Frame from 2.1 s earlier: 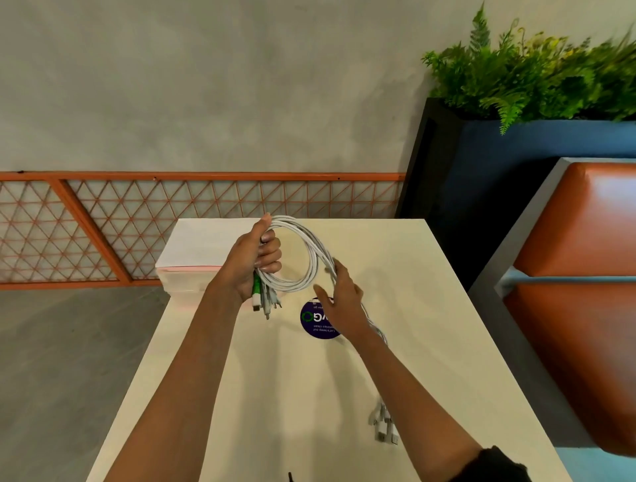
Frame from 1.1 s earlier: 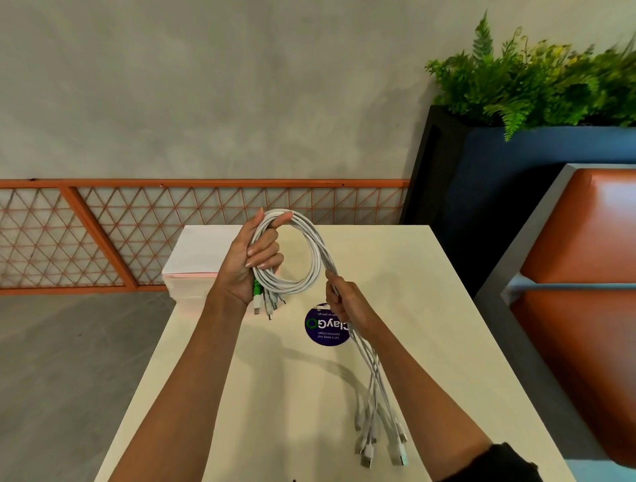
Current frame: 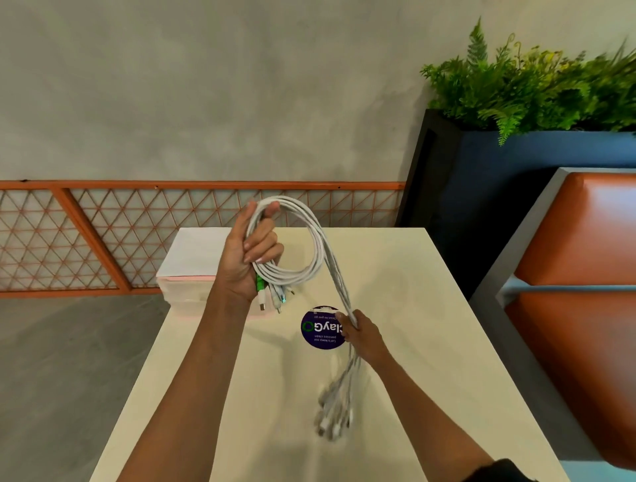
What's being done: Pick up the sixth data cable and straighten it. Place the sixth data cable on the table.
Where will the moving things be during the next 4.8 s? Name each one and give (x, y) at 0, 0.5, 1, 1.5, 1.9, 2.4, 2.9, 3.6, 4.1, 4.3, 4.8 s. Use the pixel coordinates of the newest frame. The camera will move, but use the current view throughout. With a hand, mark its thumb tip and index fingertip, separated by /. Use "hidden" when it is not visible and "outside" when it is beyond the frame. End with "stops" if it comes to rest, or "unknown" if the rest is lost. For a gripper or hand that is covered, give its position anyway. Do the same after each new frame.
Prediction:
bundle of white data cables: (320, 241) (285, 221) (320, 248) (332, 261) (328, 269) (331, 277) (330, 274) (309, 275) (298, 282) (298, 281) (278, 288)
left hand: (266, 202)/(289, 209) (229, 195)/(254, 196) (281, 229)/(286, 249) (302, 244)/(292, 272) (297, 247)/(285, 275) (304, 253)/(296, 279) (295, 244)/(292, 271) (278, 246)/(278, 273) (272, 264)/(268, 287) (266, 270)/(260, 293) (229, 258)/(232, 283)
right hand: (335, 313)/(342, 331) (345, 330)/(356, 334) (377, 279)/(386, 289) (373, 262)/(380, 261) (349, 265)/(362, 272) (329, 253)/(320, 264) (316, 271)/(316, 274) (313, 301)/(336, 271) (321, 231)/(323, 254) (355, 207)/(346, 229) (404, 270)/(402, 273)

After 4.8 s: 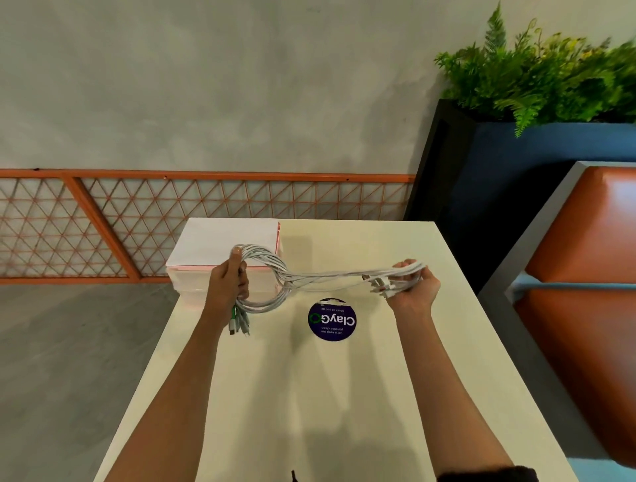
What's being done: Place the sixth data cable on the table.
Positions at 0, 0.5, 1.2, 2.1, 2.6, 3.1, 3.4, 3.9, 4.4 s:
bundle of white data cables: (286, 279) (300, 246) (323, 227) (304, 249) (326, 241) (333, 240) (326, 243) (311, 250) (338, 241)
left hand: (238, 249)/(241, 273) (278, 201)/(270, 230) (284, 209)/(286, 236) (276, 228)/(274, 224) (280, 236)/(288, 249) (290, 242)/(298, 246) (283, 230)/(287, 228) (283, 237)/(281, 232) (284, 239)/(294, 266)
right hand: (414, 264)/(412, 266) (388, 320)/(376, 324) (326, 231)/(340, 259) (302, 259)/(307, 277) (360, 227)/(352, 248) (351, 222)/(371, 243) (348, 232)/(355, 265) (320, 243)/(315, 270) (364, 216)/(367, 243)

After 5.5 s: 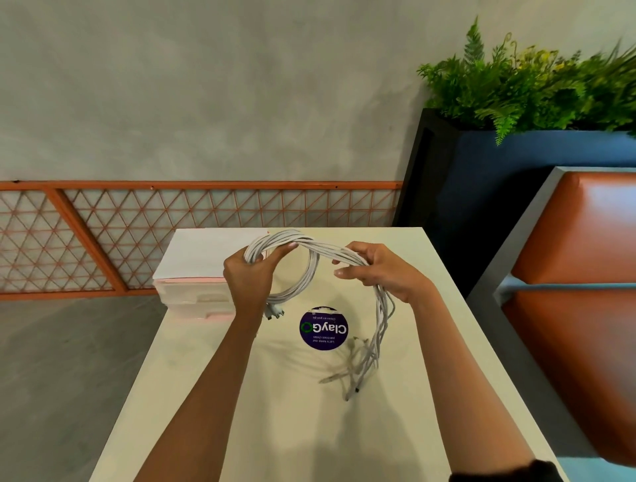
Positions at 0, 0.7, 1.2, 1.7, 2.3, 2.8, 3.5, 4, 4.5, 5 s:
bundle of white data cables: (312, 246) (295, 239) (282, 236) (277, 237) (263, 231) (263, 234) (249, 234) (247, 233) (255, 230) (256, 229)
left hand: (292, 241)/(269, 265) (271, 231)/(248, 256) (254, 222)/(229, 252) (250, 222)/(226, 253) (231, 215)/(214, 242) (234, 224)/(213, 256) (211, 231)/(198, 246) (215, 228)/(203, 246) (219, 223)/(207, 242) (221, 223)/(205, 244)
right hand: (334, 274)/(333, 268) (379, 284)/(382, 295) (364, 321)/(370, 317) (370, 298)/(363, 294) (373, 298)/(375, 309) (380, 295)/(390, 314) (364, 286)/(367, 293) (366, 289)/(368, 309) (365, 290)/(374, 294) (374, 280)/(386, 306)

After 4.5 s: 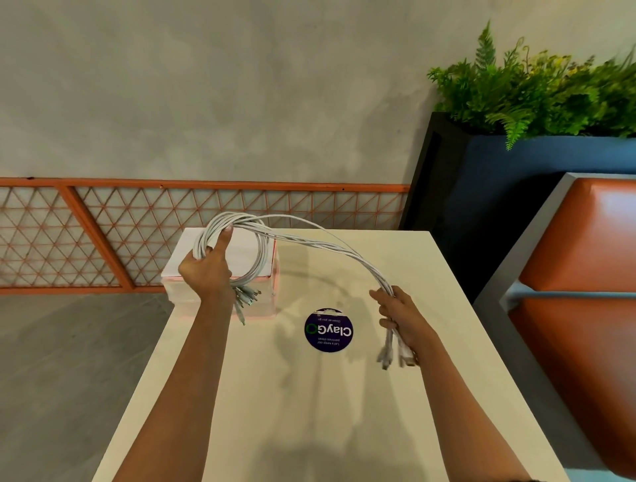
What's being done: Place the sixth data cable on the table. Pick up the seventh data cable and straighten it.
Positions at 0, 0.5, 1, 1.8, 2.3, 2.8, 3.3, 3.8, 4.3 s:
bundle of white data cables: (263, 231) (264, 230) (293, 236) (336, 240) (348, 258) (360, 264) (347, 261) (342, 262) (330, 268)
left hand: (229, 223)/(217, 241) (230, 223)/(214, 244) (262, 229)/(243, 254) (309, 237)/(288, 257) (322, 252)/(303, 268) (322, 254)/(300, 279) (317, 247)/(298, 269) (309, 245)/(297, 260) (305, 244)/(289, 254)
right hand: (372, 293)/(381, 298) (381, 283)/(392, 309) (422, 247)/(423, 279) (406, 273)/(405, 283) (371, 269)/(369, 271) (333, 266)/(347, 272) (376, 246)/(332, 252) (326, 261)/(326, 276) (325, 270)/(322, 283)

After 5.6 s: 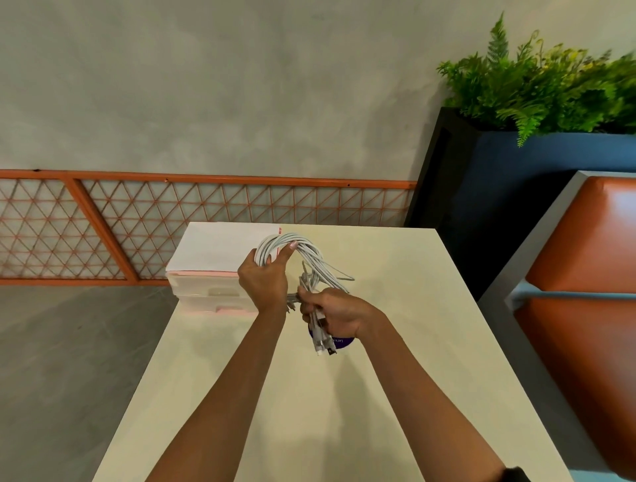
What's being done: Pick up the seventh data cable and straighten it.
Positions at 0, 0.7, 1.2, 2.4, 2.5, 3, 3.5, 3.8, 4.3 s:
bundle of white data cables: (316, 264) (294, 275) (267, 263) (300, 249) (298, 250) (295, 265) (310, 272) (315, 273) (324, 260)
left hand: (294, 240)/(281, 250) (268, 263)/(260, 278) (224, 238)/(206, 263) (278, 233)/(261, 247) (276, 235)/(259, 254) (264, 230)/(242, 242) (300, 233)/(283, 242) (312, 235)/(296, 243) (313, 228)/(298, 228)
right hand: (294, 287)/(299, 306) (325, 228)/(322, 259) (385, 268)/(380, 286) (284, 265)/(296, 281) (286, 265)/(294, 280) (313, 272)/(323, 290) (318, 300)/(325, 266) (316, 251)/(322, 249) (311, 258)/(313, 254)

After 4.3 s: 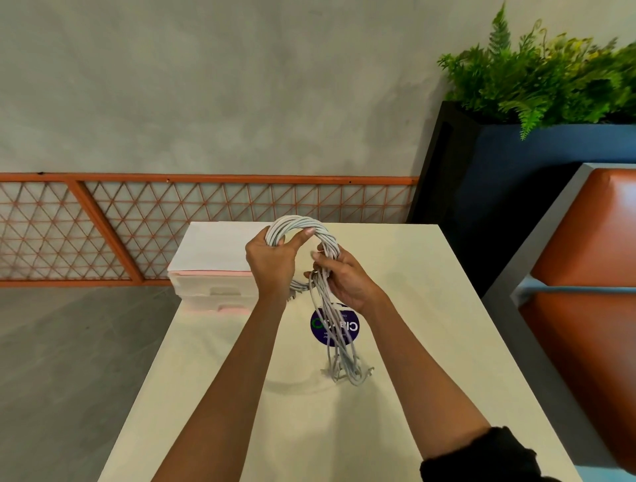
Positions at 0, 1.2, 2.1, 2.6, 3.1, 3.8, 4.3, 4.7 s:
bundle of white data cables: (324, 258) (324, 260) (327, 257) (307, 253) (307, 252) (286, 234) (287, 233) (325, 254)
left hand: (311, 226)/(297, 226) (264, 232)/(265, 261) (266, 226)/(276, 253) (245, 218)/(247, 247) (233, 212)/(241, 241) (208, 202)/(223, 227) (204, 207)/(220, 231) (248, 226)/(260, 250)
right hand: (310, 257)/(313, 252) (319, 263)/(317, 276) (326, 269)/(325, 269) (359, 257)/(352, 292) (343, 277)/(355, 311) (363, 292)/(373, 302) (390, 274)/(390, 304) (416, 258)/(412, 290)

